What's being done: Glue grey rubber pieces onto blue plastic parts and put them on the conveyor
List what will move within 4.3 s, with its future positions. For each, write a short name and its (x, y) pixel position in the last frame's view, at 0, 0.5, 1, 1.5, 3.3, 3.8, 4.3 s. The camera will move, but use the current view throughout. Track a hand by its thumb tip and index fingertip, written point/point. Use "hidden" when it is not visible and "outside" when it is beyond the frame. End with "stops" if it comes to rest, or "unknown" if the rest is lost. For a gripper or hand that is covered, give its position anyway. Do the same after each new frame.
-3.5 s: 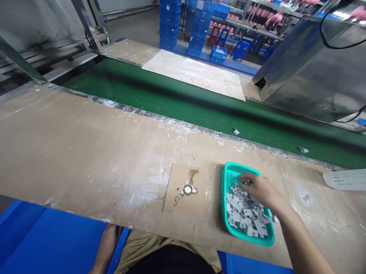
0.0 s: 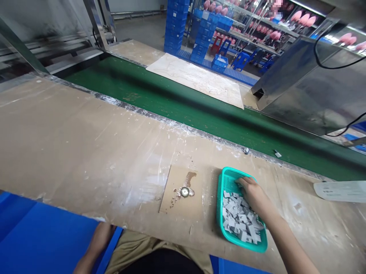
grey rubber piece: hidden (256, 162) (238, 159) (184, 195) (235, 143) stops
blue plastic part: hidden hidden hidden (79, 248) (240, 143) stops
grey rubber piece: hidden hidden hidden hidden hidden (227, 190) (184, 202)
right hand: (242, 187)/(233, 185) (255, 155)/(252, 157) (235, 159)/(235, 156) (193, 196)/(185, 191) (234, 188)/(230, 184) (231, 190)/(226, 188) (194, 199)/(189, 195)

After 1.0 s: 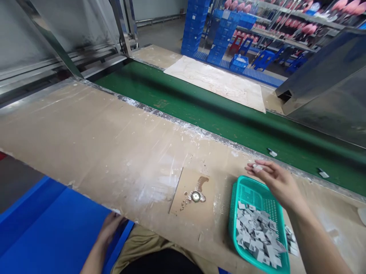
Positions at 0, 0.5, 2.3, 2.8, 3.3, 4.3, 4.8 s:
grey rubber piece: (257, 167) (196, 199) (259, 152) stops
blue plastic part: hidden (101, 235) (265, 152) stops
grey rubber piece: hidden hidden hidden (244, 201) (197, 207) (172, 248) (199, 191)
blue plastic part: hidden hidden hidden hidden hidden (157, 246) (194, 187)
left hand: (132, 210)/(129, 208) (113, 234)/(118, 225) (98, 213)/(89, 208) (129, 217)/(134, 216) unknown
right hand: (254, 167)/(254, 163) (204, 201)/(196, 195) (251, 199)/(246, 194) (247, 200)/(241, 197) (205, 204)/(201, 199) (190, 241)/(190, 229) (207, 187)/(207, 182)

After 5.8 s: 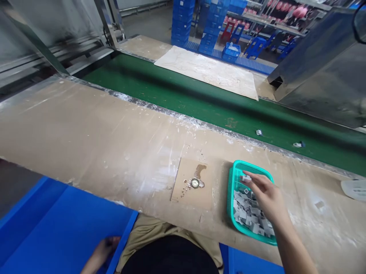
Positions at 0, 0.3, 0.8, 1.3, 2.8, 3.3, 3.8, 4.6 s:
grey rubber piece: (246, 179) (207, 184) (191, 188) (182, 217) (254, 126) stops
blue plastic part: hidden hidden (128, 218) (185, 203) (254, 129) stops
grey rubber piece: hidden hidden hidden hidden (244, 189) (243, 187) (236, 180) (194, 188)
blue plastic part: hidden hidden hidden hidden hidden hidden (107, 256) (143, 214)
left hand: (127, 242)/(122, 241) (117, 230)/(113, 231) (136, 220)/(132, 216) (175, 211)/(178, 209) (108, 209)/(96, 205) unknown
right hand: (246, 179)/(242, 173) (210, 187)/(208, 182) (196, 190)/(196, 186) (191, 215)/(196, 216) (261, 139)/(263, 138) (242, 185)/(239, 182) (237, 182)/(232, 173) (199, 193)/(198, 188)

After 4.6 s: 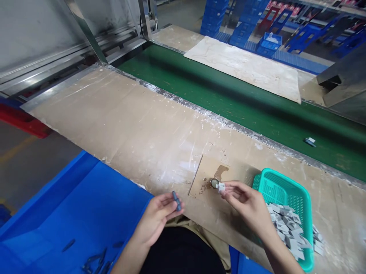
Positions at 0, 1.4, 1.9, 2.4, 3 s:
grey rubber piece: (221, 187) (327, 142) stops
blue plastic part: (177, 201) (328, 146) stops
grey rubber piece: hidden hidden (271, 207) (277, 198) (218, 184)
right hand: (223, 192)/(220, 188) (284, 191)/(280, 187) (271, 207)/(266, 202) (275, 201)/(267, 190) (220, 186)/(214, 183)

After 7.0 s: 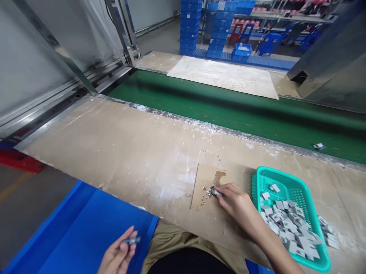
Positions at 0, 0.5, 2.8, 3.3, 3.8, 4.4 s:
grey rubber piece: (216, 192) (227, 199) (261, 123) stops
blue plastic part: (132, 241) (194, 202) (263, 126) stops
left hand: (130, 238)/(129, 229) (196, 201)/(195, 194) unknown
right hand: (220, 195)/(212, 191) (224, 205)/(222, 197) (336, 176)/(343, 177) outside outside outside

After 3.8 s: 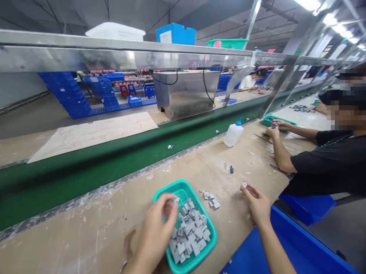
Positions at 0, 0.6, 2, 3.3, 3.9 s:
grey rubber piece: (244, 186) (279, 210) outside outside outside
blue plastic part: (232, 169) (233, 166) outside outside outside
left hand: (192, 192)/(194, 190) (240, 166)/(236, 165) outside outside outside
right hand: (241, 187)/(243, 184) (274, 215)/(270, 203) outside outside outside

